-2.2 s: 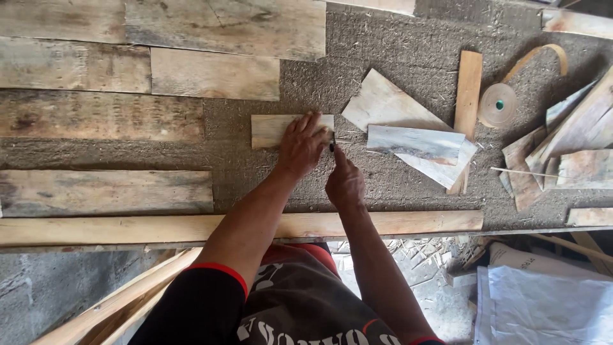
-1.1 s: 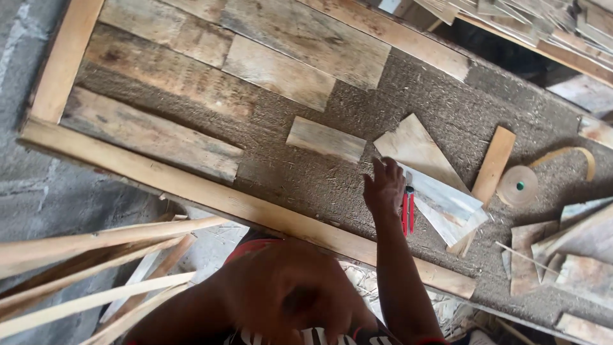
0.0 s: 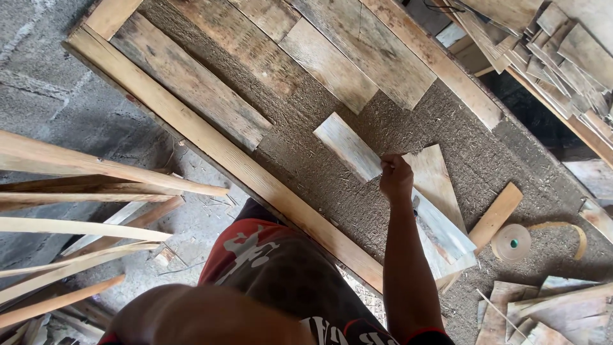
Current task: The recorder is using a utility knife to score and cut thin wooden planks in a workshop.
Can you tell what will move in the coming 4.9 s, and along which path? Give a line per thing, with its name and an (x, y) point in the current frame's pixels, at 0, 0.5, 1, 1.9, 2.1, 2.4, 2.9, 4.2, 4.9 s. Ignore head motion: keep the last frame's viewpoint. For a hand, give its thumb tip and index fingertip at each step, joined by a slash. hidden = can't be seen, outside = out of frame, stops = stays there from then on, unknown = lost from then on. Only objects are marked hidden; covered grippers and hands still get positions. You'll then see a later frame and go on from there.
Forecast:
small pale wooden plank: (349, 148) (323, 167) (273, 96) (229, 57) (227, 56) (226, 58) (219, 53) stops
left hand: (321, 336)/(338, 309) (323, 169)/(328, 152) (261, 103)/(260, 99) (199, 72)/(194, 59) (201, 72)/(193, 55) (206, 75)/(195, 50) (208, 76)/(196, 50) (204, 73)/(194, 51) (226, 70)/(194, 47)
right hand: (385, 163)/(383, 158) (359, 152)/(352, 149) (300, 123)/(308, 105) (262, 68)/(264, 70) (259, 66)/(261, 68) (259, 68)/(260, 69) (255, 66)/(258, 65) stops

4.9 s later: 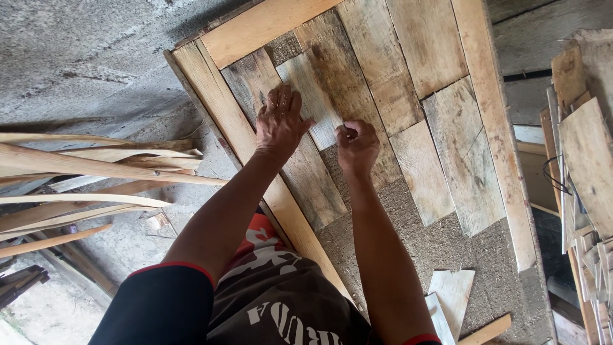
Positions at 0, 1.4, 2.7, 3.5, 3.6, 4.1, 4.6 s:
small pale wooden plank: (311, 101) (314, 99) (299, 92) (298, 91) (302, 90) (309, 94) (308, 93)
red utility knife: (418, 329) (418, 329) (408, 325) (396, 241) (386, 202) (315, 73) (310, 65)
left hand: (315, 125)/(296, 90) (321, 127)/(297, 83) (314, 111)/(296, 74) (315, 115)/(296, 75) (318, 115)/(299, 75) (326, 118)/(304, 76) (328, 115)/(305, 74)
right hand: (340, 129)/(346, 125) (369, 140)/(372, 136) (395, 322)/(408, 327) (394, 246)/(396, 233) (387, 212)/(390, 198) (331, 98)/(326, 65) (330, 90)/(323, 58)

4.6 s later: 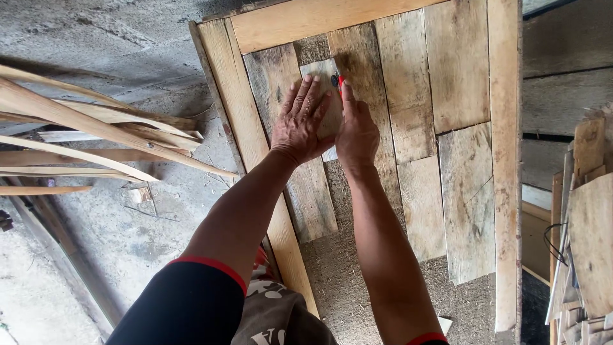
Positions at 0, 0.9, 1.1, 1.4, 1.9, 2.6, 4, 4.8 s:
red utility knife: (341, 86) (341, 85) (341, 86) (342, 86) (339, 87) (338, 98) (343, 134) (353, 171)
right hand: (348, 112)/(351, 80) (351, 113)/(351, 80) (351, 113)/(350, 81) (350, 112)/(350, 81) (348, 107)/(348, 79) (352, 117)/(350, 85) (356, 145)/(354, 116) (366, 172)/(363, 143)

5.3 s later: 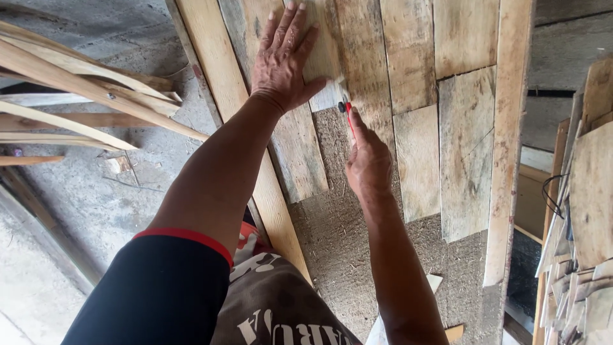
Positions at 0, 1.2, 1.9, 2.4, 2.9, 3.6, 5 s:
red utility knife: (349, 117) (358, 114) (322, 8) (329, 29) (337, 73) (349, 150) (374, 235)
thin narrow wood strip: hidden hidden hidden hidden hidden (335, 46) (351, 47)
left hand: (330, 80)/(314, 22) (328, 75)/(312, 17) (328, 68)/(314, 20) (325, 70)/(314, 22) (327, 68)/(314, 22) (326, 67)/(314, 24) (331, 61)/(321, 13)
right hand: (359, 145)/(358, 109) (365, 137)/(366, 102) (336, 41)/outside (341, 55)/(341, 19) (347, 98)/(348, 70) (355, 170)/(358, 138) (355, 102)/(362, 106)

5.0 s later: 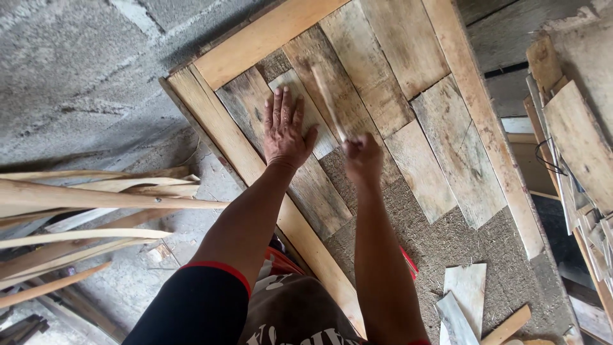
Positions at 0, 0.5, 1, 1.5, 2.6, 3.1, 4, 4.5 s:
small pale wooden plank: (304, 113) (303, 109) (299, 108) (299, 109) (289, 94) stops
thin narrow wood strip: (329, 103) (369, 274) stops
left hand: (317, 124)/(297, 94) (306, 114)/(295, 90) (290, 112)/(289, 86) (269, 85)/(244, 54) (274, 84)/(247, 51) stops
right hand: (347, 143)/(354, 144) (394, 288)/(398, 288) (338, 164)/(335, 167) (323, 143)/(323, 150) (312, 132)/(314, 135) stops

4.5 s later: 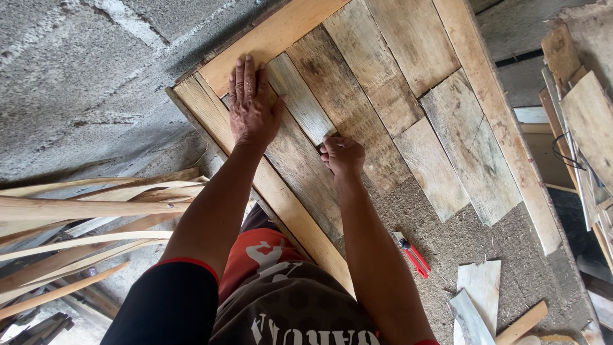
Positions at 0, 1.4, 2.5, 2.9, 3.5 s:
left hand: (286, 95)/(259, 62) (283, 91)/(251, 58) (299, 173)/(280, 142) (352, 273)/(353, 243) (351, 292)/(351, 265)

